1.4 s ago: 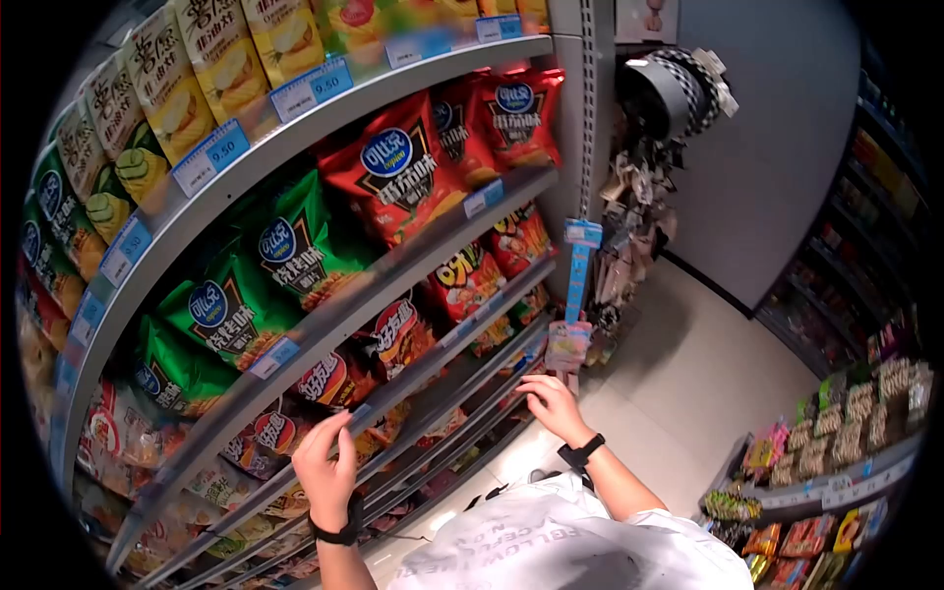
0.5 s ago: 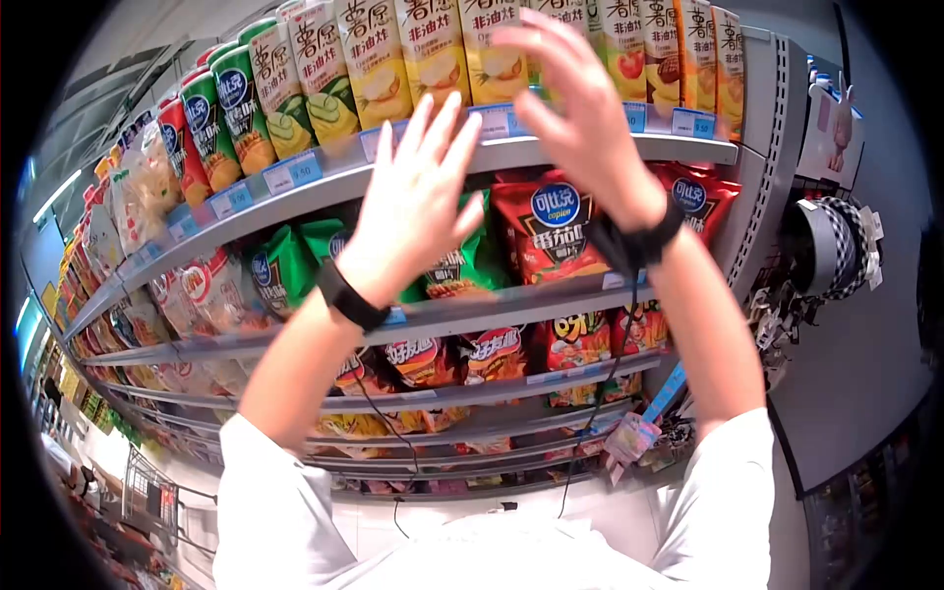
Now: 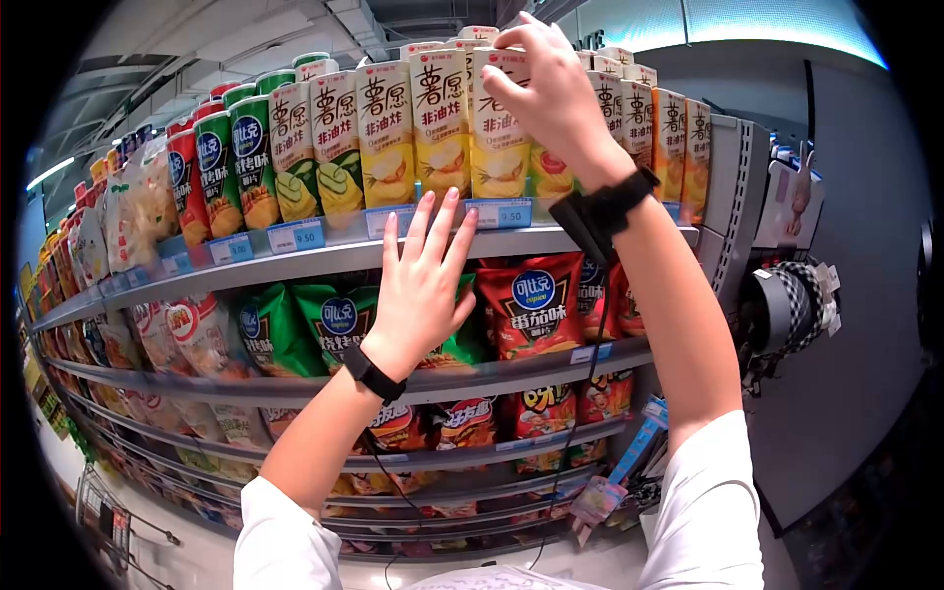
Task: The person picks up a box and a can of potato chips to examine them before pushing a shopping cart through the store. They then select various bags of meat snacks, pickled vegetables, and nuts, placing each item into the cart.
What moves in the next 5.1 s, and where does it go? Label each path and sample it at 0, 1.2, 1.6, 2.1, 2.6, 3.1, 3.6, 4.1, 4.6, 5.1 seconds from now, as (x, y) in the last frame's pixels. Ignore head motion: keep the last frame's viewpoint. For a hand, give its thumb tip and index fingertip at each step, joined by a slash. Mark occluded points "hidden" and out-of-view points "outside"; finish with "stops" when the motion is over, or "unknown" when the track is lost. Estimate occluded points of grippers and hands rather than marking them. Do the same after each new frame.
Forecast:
yellow potato chip box: (441, 125) (442, 128) (440, 125) (417, 93) (564, 427) (612, 500) (601, 510) (602, 509) (603, 506) (582, 513)
left hand: (465, 286)/(472, 208) (465, 261)/(467, 197) (449, 243)/(438, 177) (438, 208)/(355, 124) (551, 484)/(546, 425) (583, 539)/(600, 496) (566, 540)/(581, 496) (567, 530)/(580, 491) (564, 522)/(584, 493) (571, 536)/(575, 504)
right hand: (489, 63)/(509, 32) (411, 80)/(437, 48) (403, 70)/(400, 37) outside (587, 445)/(619, 388) (639, 522)/(652, 477) (654, 527)/(673, 478) (673, 531)/(667, 480) (663, 527)/(651, 491) (635, 500)/(622, 492)

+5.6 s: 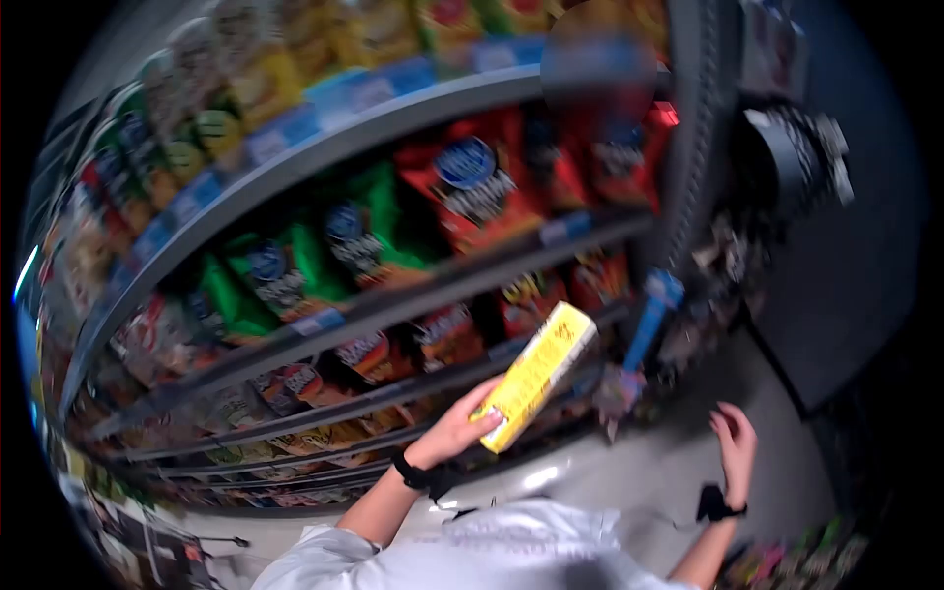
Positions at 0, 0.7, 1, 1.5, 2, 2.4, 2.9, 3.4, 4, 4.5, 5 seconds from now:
yellow potato chip box: (537, 376) (72, 190) hidden (194, 47) (205, 40) (218, 42) (143, 109) (143, 109) (143, 109) hidden hidden
green potato chip can: (121, 184) (121, 184) (121, 184) (121, 184) (121, 184) (121, 184) (121, 184) (121, 184) (119, 186) (89, 228) (95, 285)
left hand: (502, 413)/(507, 376) (234, 271)/(310, 129) (256, 153)/(226, 83) (303, 160)/(275, 102) (318, 160)/(283, 98) (324, 165)/(290, 101) (330, 181)/(286, 105) (277, 204)/(227, 147) (154, 297)/(120, 260) (121, 302)/(85, 271) (156, 348)/(98, 331)

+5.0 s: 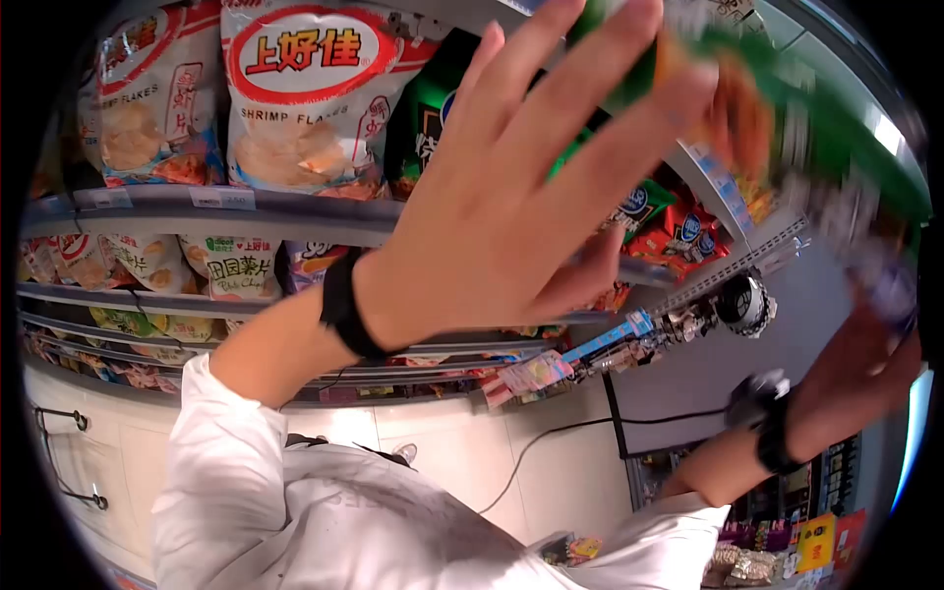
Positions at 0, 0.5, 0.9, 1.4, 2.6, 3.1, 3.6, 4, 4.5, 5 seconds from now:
green potato chip can: (767, 125) (450, 359) (448, 381) (449, 399) (430, 407) (436, 407) (473, 406) (497, 404) (765, 249) hidden
left hand: (581, 194)/(677, 73) (437, 411)/(440, 354) (428, 429)/(439, 382) (429, 437)/(444, 396) (421, 427)/(428, 398) (416, 385)/(427, 426) (439, 439)/(456, 387) (445, 446)/(463, 388) (490, 325)/(551, 164) (520, 92)/(589, 2)

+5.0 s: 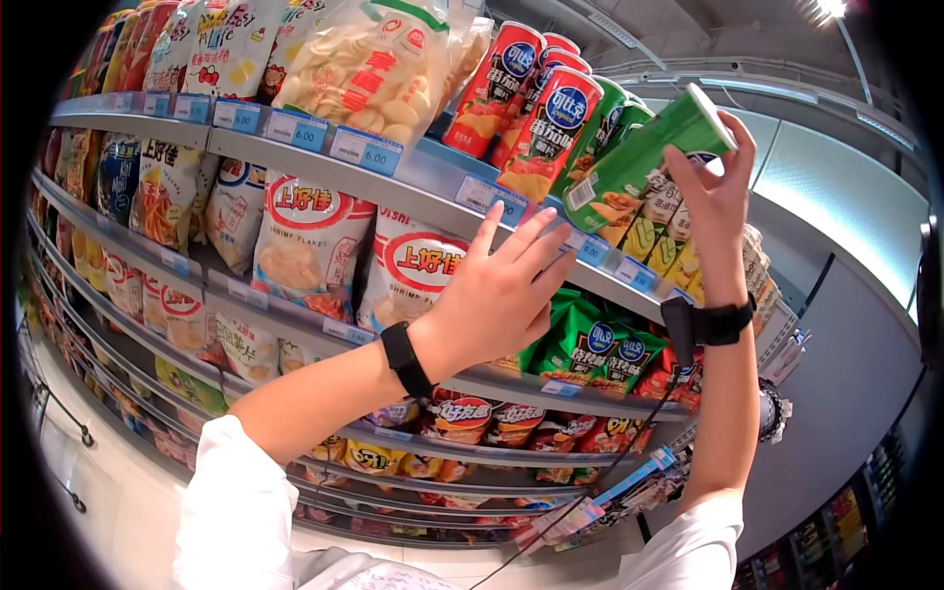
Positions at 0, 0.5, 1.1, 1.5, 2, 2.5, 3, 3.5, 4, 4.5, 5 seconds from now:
green potato chip can: (646, 165) (603, 165) (590, 169) (590, 169) (590, 169) hidden hidden hidden hidden hidden hidden
left hand: (543, 300)/(570, 254) (521, 291)/(554, 243) (516, 287)/(555, 244) (518, 307)/(559, 250) (459, 381)/(482, 339) (158, 581)/(146, 566) unknown
right hand: (671, 145)/(717, 110) (621, 138)/(653, 101) (604, 146)/(636, 107) (607, 297)/(604, 253) (486, 507)/(467, 504) (265, 535)/(257, 535) (169, 507)/(173, 501) unknown

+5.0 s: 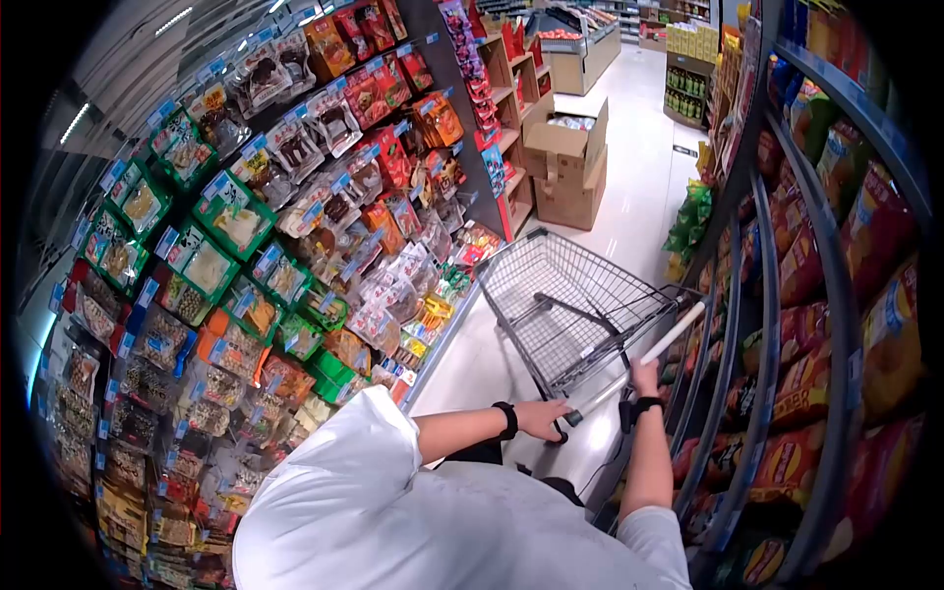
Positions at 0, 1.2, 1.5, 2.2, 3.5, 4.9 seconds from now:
metal shopping cart: (578, 314) (571, 261) (561, 244) (543, 214) stops
left hand: (555, 435)/(566, 407) (490, 254)/(496, 258) (490, 234)/(493, 235) (460, 276)/(461, 283) (440, 213)/(442, 217) (442, 125)/(440, 132)
right hand: (633, 355)/(648, 354) (664, 249)/(685, 235) (654, 211)/(667, 192) (625, 156)/(631, 141) (433, 103)/(425, 95) (505, 166)/(502, 168)

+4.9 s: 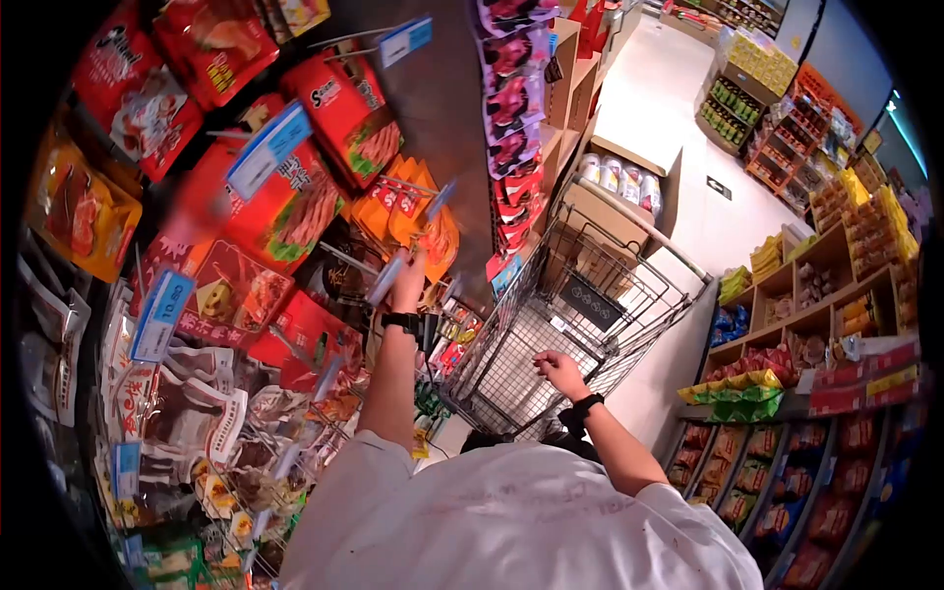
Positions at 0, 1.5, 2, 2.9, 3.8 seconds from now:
metal shopping cart: (565, 327) (567, 332) (568, 339) (564, 347) (553, 348)
orange meat snack bag: (434, 243) (584, 360) (587, 353) (580, 349) (580, 349)
orange meat snack bag: (410, 204) (410, 204) (410, 204) (410, 204) (418, 228)
left hand: (420, 246)/(415, 254) (573, 360)/(569, 346) (580, 360)/(573, 343) (498, 336)/(503, 329) (400, 253)/(396, 249)
right hand: (542, 360)/(535, 356) (625, 359)/(629, 354) (624, 361)/(628, 357) (624, 357)/(626, 351) (625, 353)/(629, 350)

